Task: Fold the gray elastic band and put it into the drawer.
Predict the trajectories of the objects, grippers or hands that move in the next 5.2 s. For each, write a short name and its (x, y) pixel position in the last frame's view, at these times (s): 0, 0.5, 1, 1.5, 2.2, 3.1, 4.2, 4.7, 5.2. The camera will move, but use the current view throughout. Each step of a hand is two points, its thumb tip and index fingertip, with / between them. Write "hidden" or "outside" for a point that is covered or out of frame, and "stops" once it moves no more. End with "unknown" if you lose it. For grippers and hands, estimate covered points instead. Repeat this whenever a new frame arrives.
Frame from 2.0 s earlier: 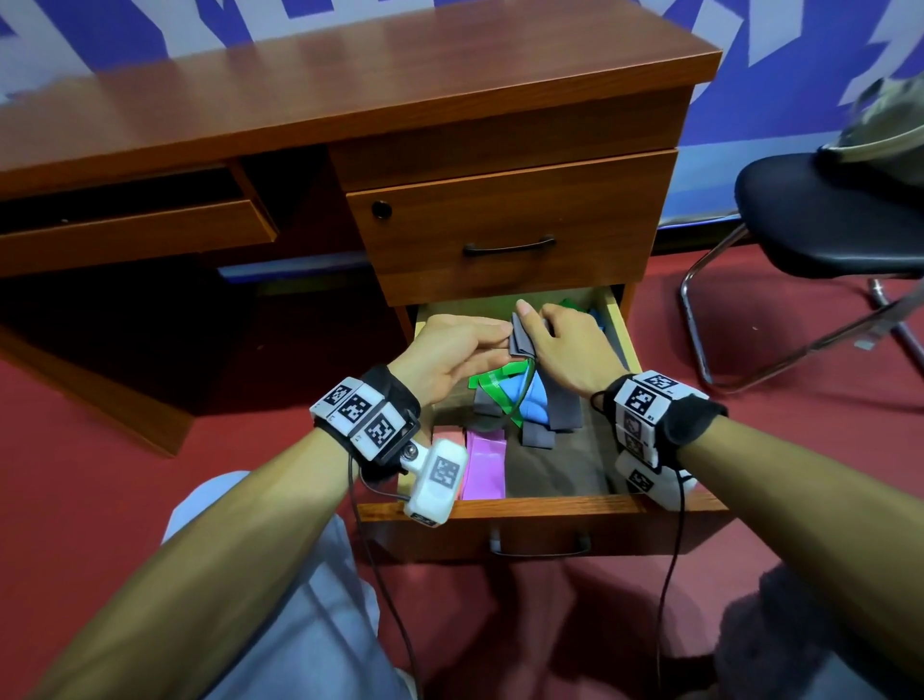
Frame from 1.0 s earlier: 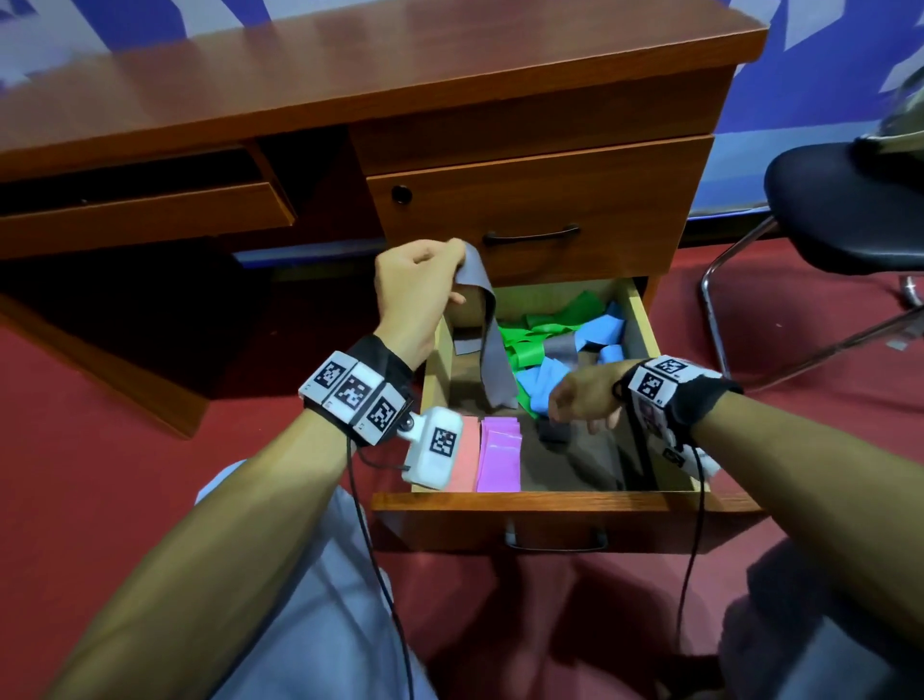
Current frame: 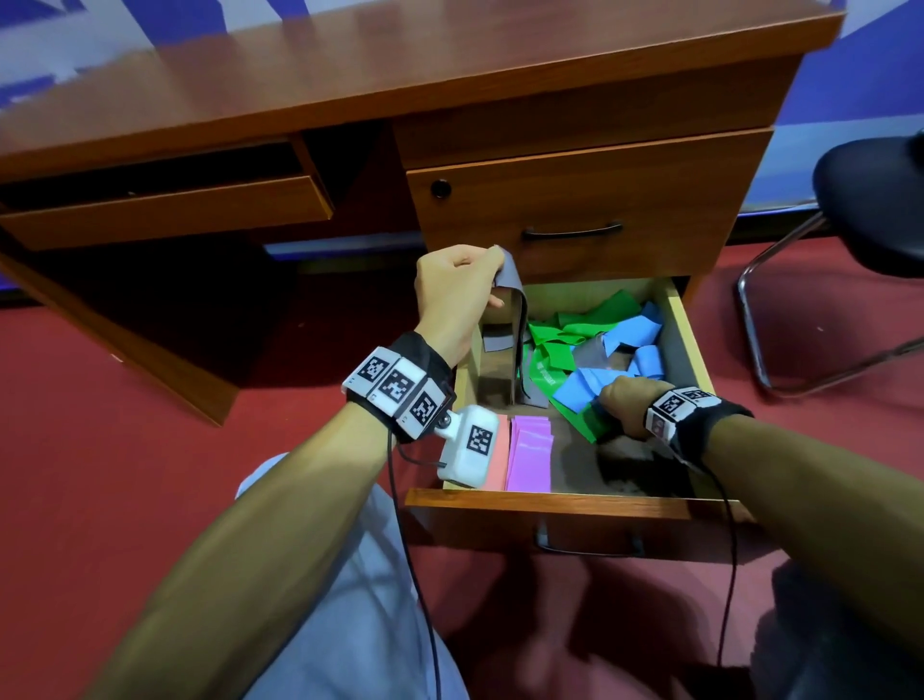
gray elastic band bundle: (517, 310) (520, 300) (552, 324) (583, 356) (585, 361) (591, 370) (583, 366) (588, 372) (574, 344)
left hand: (496, 255)/(507, 270) (507, 264)/(516, 276) (535, 284)/(542, 291) (556, 311)/(562, 310) (558, 323)/(562, 317) (559, 323)/(562, 319) (558, 317)/(560, 314) (555, 326)/(560, 322) (551, 297)/(548, 286)
right hand: (622, 420)/(614, 411) (594, 243)/(595, 252) (595, 256)/(599, 253) (577, 300)/(568, 280) (577, 314)/(567, 303) (572, 322)/(569, 314) (579, 317)/(564, 302) (571, 327)/(567, 319) (577, 262)/(564, 289)

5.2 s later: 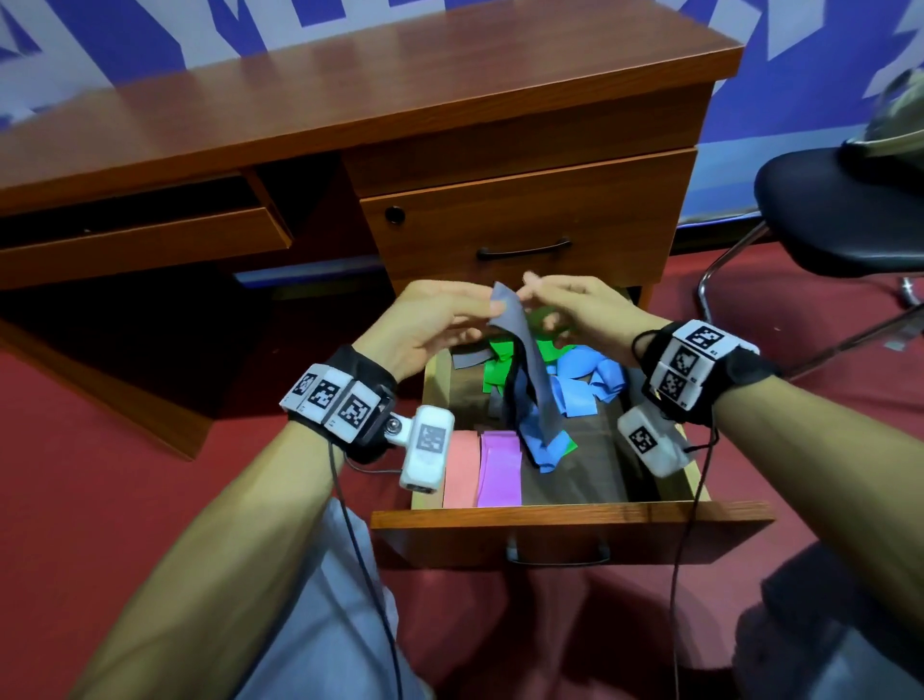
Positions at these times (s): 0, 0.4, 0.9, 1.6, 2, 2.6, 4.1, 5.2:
gray elastic band bundle: (527, 358) (421, 318) (444, 317) (446, 323) (459, 333) (524, 351) (545, 368) (446, 315)
left hand: (502, 313)/(499, 303) (395, 268)/(391, 267) (410, 273)/(411, 271) (423, 278)/(424, 279) (444, 285)/(447, 283) (486, 302)/(493, 303) (507, 322)/(513, 317) (430, 255)/(432, 252)
right hand: (525, 279)/(516, 305) (521, 409)/(513, 420) (487, 420)/(482, 417) (530, 395)/(515, 380) (552, 295)/(535, 286) (525, 291)/(525, 290) (523, 317)/(523, 311) (559, 475)/(522, 428)

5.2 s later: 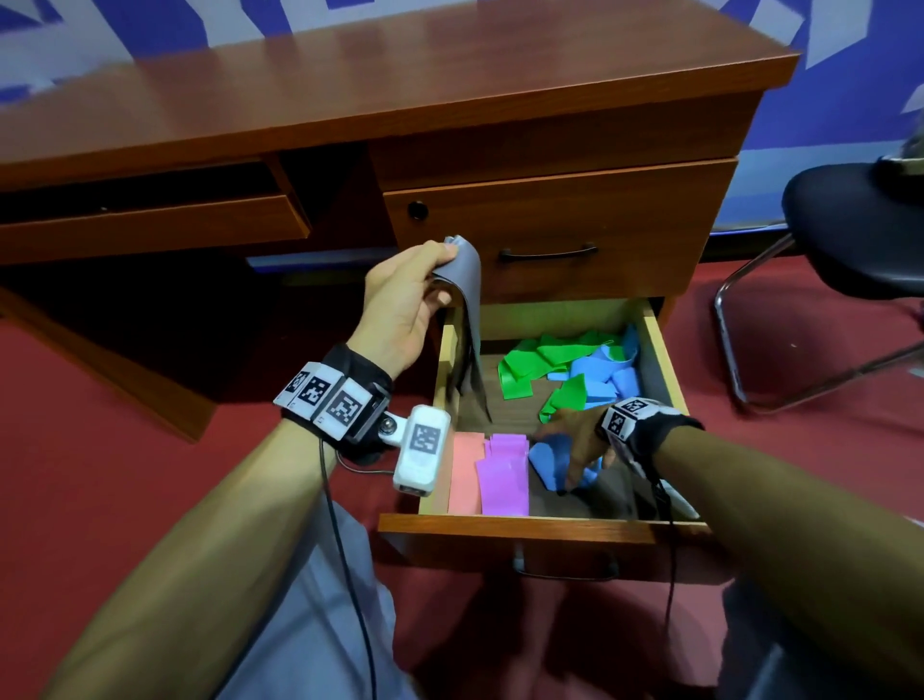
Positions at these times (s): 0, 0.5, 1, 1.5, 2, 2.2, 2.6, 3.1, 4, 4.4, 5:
gray elastic band bundle: (468, 318) (504, 347) (485, 328) (533, 361) (551, 364) (555, 387) (573, 344) (597, 339) (602, 317) (595, 335) (552, 397)
blue elastic band: (556, 462) (587, 442) (541, 380) (556, 417) stops
left hand: (455, 255)/(458, 253) (467, 262)/(469, 263) (467, 264)/(470, 265) (514, 279)/(517, 281) (541, 292)/(540, 292) (538, 287)/(538, 288) (557, 292)/(538, 262) (617, 391)/(601, 360) (540, 391)/(521, 392) (506, 359)/(515, 365) (514, 362)/(521, 350)
right hand: (570, 485)/(533, 435) (584, 438)/(586, 425) (578, 373)/(559, 356) (551, 254)/(495, 293) (519, 337)/(534, 303) (502, 343)/(528, 302) (546, 287)/(560, 271) (562, 243)/(602, 242) (650, 230)/(665, 246) (664, 249)/(695, 267) (540, 341)/(552, 334)

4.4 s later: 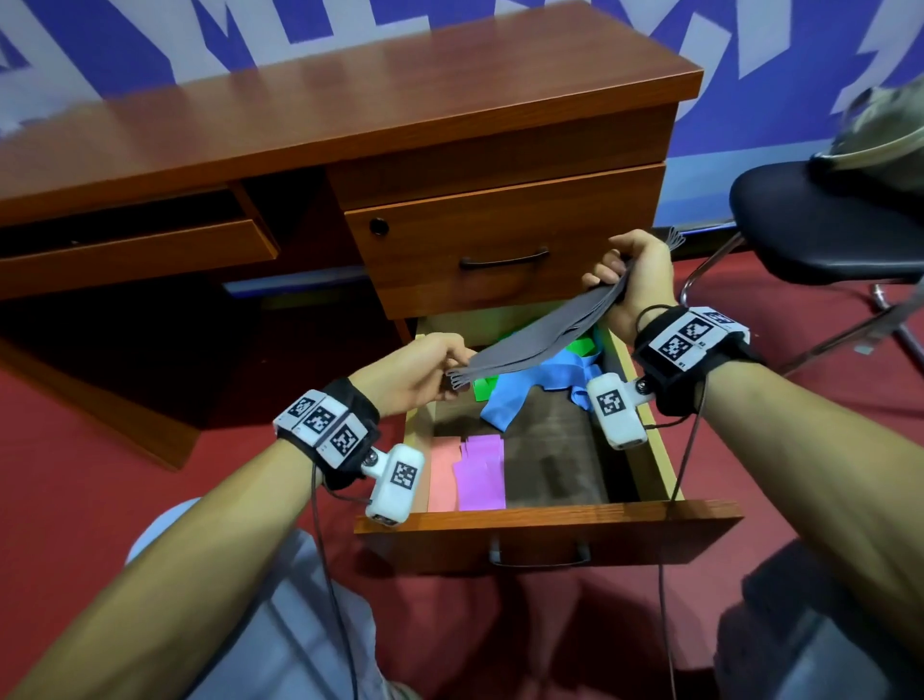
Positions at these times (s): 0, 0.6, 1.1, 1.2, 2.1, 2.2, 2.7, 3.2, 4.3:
gray elastic band bundle: (549, 332) (512, 393) (505, 385) (504, 384) (495, 384) (495, 385) (498, 390) (501, 400) (547, 317)
left hand: (467, 359)/(477, 366) (475, 362)/(480, 350) (470, 369)/(477, 346) (472, 367)/(479, 344) (466, 344)/(467, 334) (466, 345)/(469, 338) (468, 344)/(471, 339) (469, 351)/(474, 348) (530, 356)/(529, 363)
right hand: (605, 249)/(633, 264) (497, 340)/(507, 333) (501, 383)/(488, 355) (502, 384)/(494, 352) (490, 387)/(480, 352) (490, 387)/(480, 354) (489, 391)/(479, 359) (463, 404)/(456, 377) (548, 290)/(535, 283)

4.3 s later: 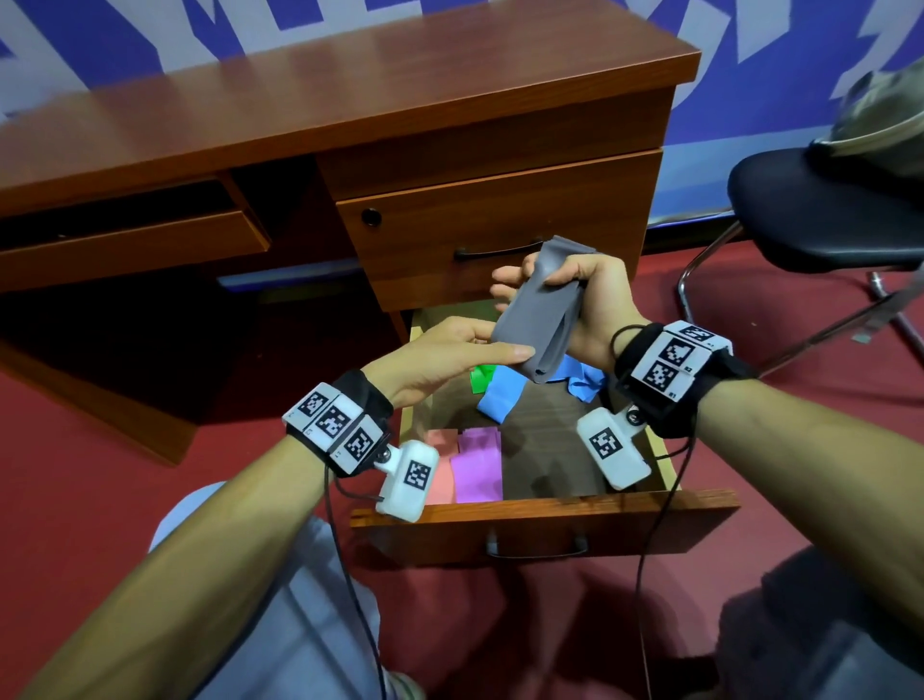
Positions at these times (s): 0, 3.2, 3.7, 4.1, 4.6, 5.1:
gray elastic band bundle: (543, 307) hidden hidden (520, 463) stops
blue elastic band: (502, 393) (502, 393) (502, 393) (502, 393) (502, 393) (495, 358)

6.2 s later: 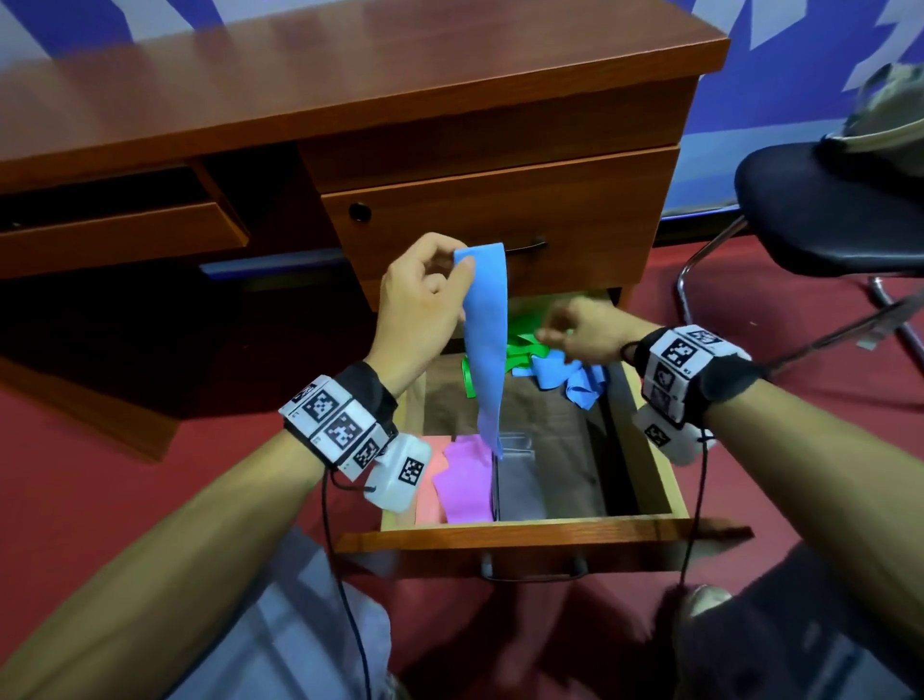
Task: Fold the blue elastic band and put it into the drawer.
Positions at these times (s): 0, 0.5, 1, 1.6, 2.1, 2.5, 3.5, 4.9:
blue elastic band: (487, 339) (456, 308) (476, 360) (477, 348) (492, 363) (498, 356) (471, 341) (493, 390)
left hand: (462, 260)/(467, 263) (435, 274)/(444, 264) (458, 289)/(493, 293) (459, 314)/(469, 319) (475, 316)/(494, 302) (472, 277)/(481, 284) (476, 269)/(476, 278) (466, 301)/(473, 294)
right hand: (533, 327)/(548, 340) (567, 371)/(569, 351) (518, 299)/(514, 286) (527, 284)/(504, 278) (496, 307)/(499, 280) (521, 283)/(510, 297) (496, 292)/(488, 292) (495, 303)/(488, 316)

